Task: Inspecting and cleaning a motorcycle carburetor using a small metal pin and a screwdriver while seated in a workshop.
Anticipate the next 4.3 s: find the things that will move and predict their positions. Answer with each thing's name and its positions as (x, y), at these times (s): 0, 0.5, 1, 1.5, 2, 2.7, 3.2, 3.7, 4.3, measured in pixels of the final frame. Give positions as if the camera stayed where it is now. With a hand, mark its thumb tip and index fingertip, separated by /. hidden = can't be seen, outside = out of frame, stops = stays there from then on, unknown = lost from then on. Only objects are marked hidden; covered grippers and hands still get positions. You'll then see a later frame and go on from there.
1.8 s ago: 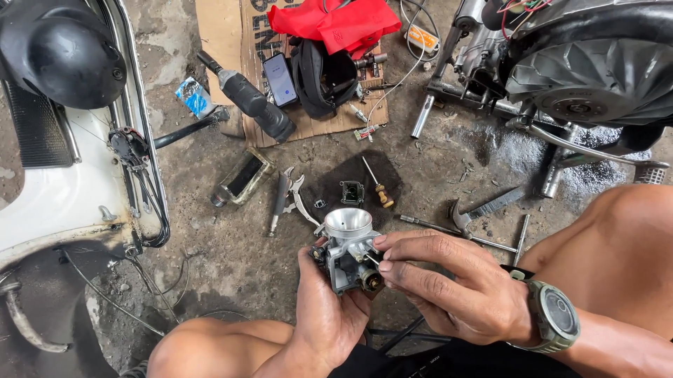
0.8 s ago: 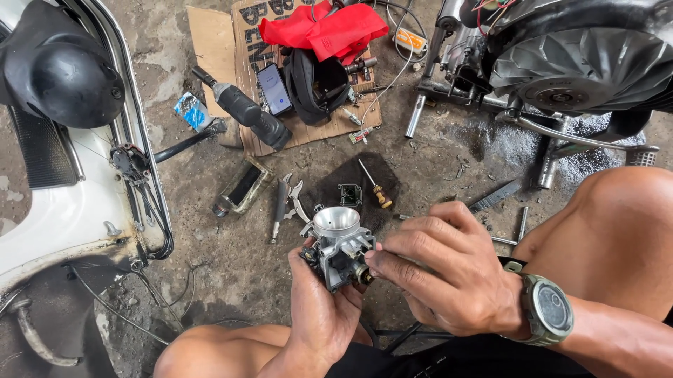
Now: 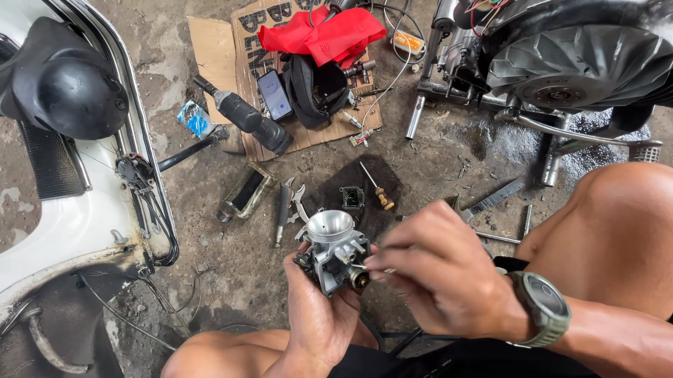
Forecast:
silver carburetor body: (335, 253) (332, 255) (330, 257) (316, 255) (312, 256) (311, 256) (307, 257) (308, 258) (311, 264)
thin metal pin: (374, 269) (420, 230) (359, 279) (359, 277) (359, 276) (353, 272) hidden hidden (396, 244)
left hand: (305, 246)/(341, 232) (302, 247)/(351, 233) (300, 248)/(347, 240) (284, 252)/(332, 233) (283, 252)/(329, 229) (278, 254)/(334, 230) (281, 258)/(330, 235) (286, 258)/(324, 234) (275, 261)/(327, 234)
right hand: (393, 271)/(378, 257) (440, 228)/(420, 223) (381, 294)/(365, 275) (369, 287)/(364, 267) (378, 282)/(372, 265) (379, 289)/(363, 265) (365, 290)/(357, 268) (374, 297)/(364, 277) (418, 254)/(399, 234)

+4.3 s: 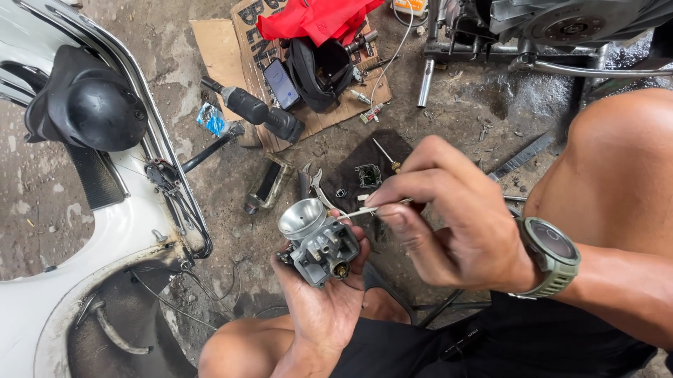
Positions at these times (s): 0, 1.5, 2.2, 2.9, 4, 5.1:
silver carburetor body: (318, 243) (311, 243) (317, 246) (308, 246) (311, 252) (310, 257)
thin metal pin: (370, 210) hidden (377, 197) hidden (334, 268) (371, 231)
left hand: (283, 243)/(332, 213) (281, 247)/(327, 215) (276, 249)/(333, 216) (282, 248)/(321, 218) (274, 254)/(327, 219) (268, 261)/(328, 220)
right hand: (391, 218)/(375, 201) (361, 277)/(357, 260) (396, 199)/(378, 187) (356, 270)/(344, 253) (366, 281)/(349, 260) (392, 225)/(371, 220)

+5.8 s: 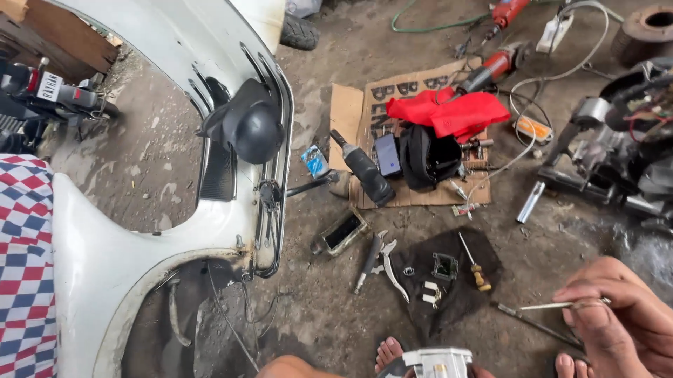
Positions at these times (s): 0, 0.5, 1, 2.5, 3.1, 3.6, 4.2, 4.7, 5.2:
silver carburetor body: (440, 365) (406, 321) (405, 328) (400, 325) (396, 326) (394, 327) stops
thin metal pin: (563, 305) (515, 309) (470, 356) hidden (495, 334) (458, 360) (476, 349) (491, 341) (462, 363)
left hand: (379, 340)/(452, 327) (374, 309)/(427, 302) (365, 315)/(431, 305) (370, 311)/(417, 305) (366, 313)/(411, 299) (355, 316)/(416, 302) (367, 315)/(412, 306) (354, 320)/(400, 299) (364, 319)/(411, 302)
right hand: (592, 298)/(562, 292) (536, 314)/(516, 301) (502, 376)/(483, 350) (472, 371)/(468, 353) (515, 336)/(490, 328) outside/(470, 358) (467, 371)/(462, 354) (515, 350)/(487, 331) outside/(472, 355)

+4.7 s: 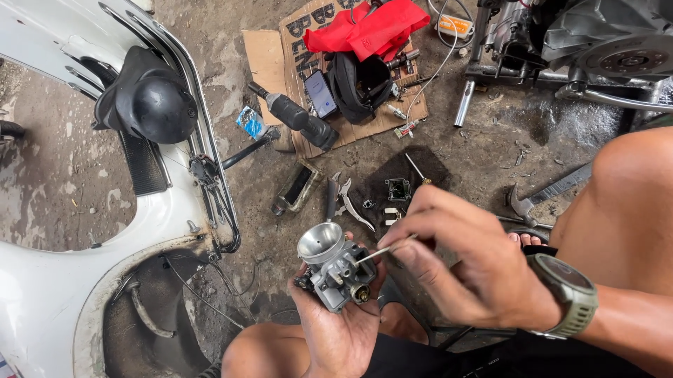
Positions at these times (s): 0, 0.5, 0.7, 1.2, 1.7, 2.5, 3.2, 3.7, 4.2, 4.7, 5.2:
thin metal pin: (385, 250) (361, 279) (356, 278) hidden hidden (380, 257) hidden hidden hidden hidden hidden
right hand: (403, 251)/(383, 242) (393, 295)/(373, 269) (380, 297)/(368, 275) (376, 289)/(373, 275) (388, 285)/(374, 268) (401, 256)/(384, 244) (377, 292)/(371, 270) (382, 299)/(373, 269) (380, 295)/(376, 272) (384, 293)/(382, 275) (387, 287)/(378, 265)

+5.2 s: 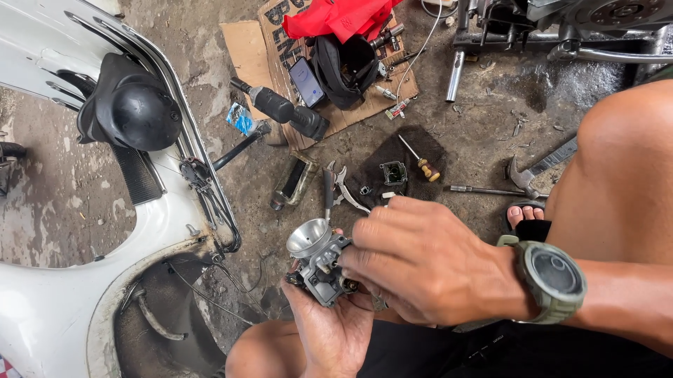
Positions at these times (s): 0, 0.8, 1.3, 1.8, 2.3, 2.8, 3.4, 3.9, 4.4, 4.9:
thin metal pin: hidden (346, 262) (341, 273) hidden hidden hidden (354, 240) stops
left hand: (289, 265)/(331, 234) (283, 272)/(330, 235) (275, 275)/(333, 234) (279, 272)/(329, 235) (287, 267)/(327, 234) (287, 268)/(326, 235) (284, 270)/(330, 234) (283, 272)/(342, 240) stops
right hand: (357, 285)/(351, 262) (363, 264)/(356, 253) (361, 283)/(348, 266) (348, 287)/(348, 267) (350, 285)/(354, 268) (354, 288)/(356, 270) (376, 237)/(353, 228) (375, 230)/(358, 224) stops

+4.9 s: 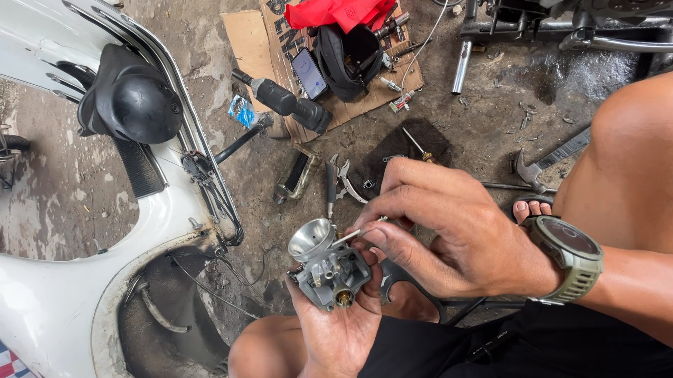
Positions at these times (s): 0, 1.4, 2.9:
silver carburetor body: (328, 265) (273, 233) (379, 214)
thin metal pin: (357, 232) (410, 184) hidden
wooden-handled screwdriver: (424, 152) (415, 128) (417, 147)
left hand: (285, 265)/(347, 234) (239, 244)/(273, 204) (345, 192)/(397, 185)
right hand: (375, 225)/(365, 221) (416, 145)/(421, 137) (389, 164)/(394, 167)

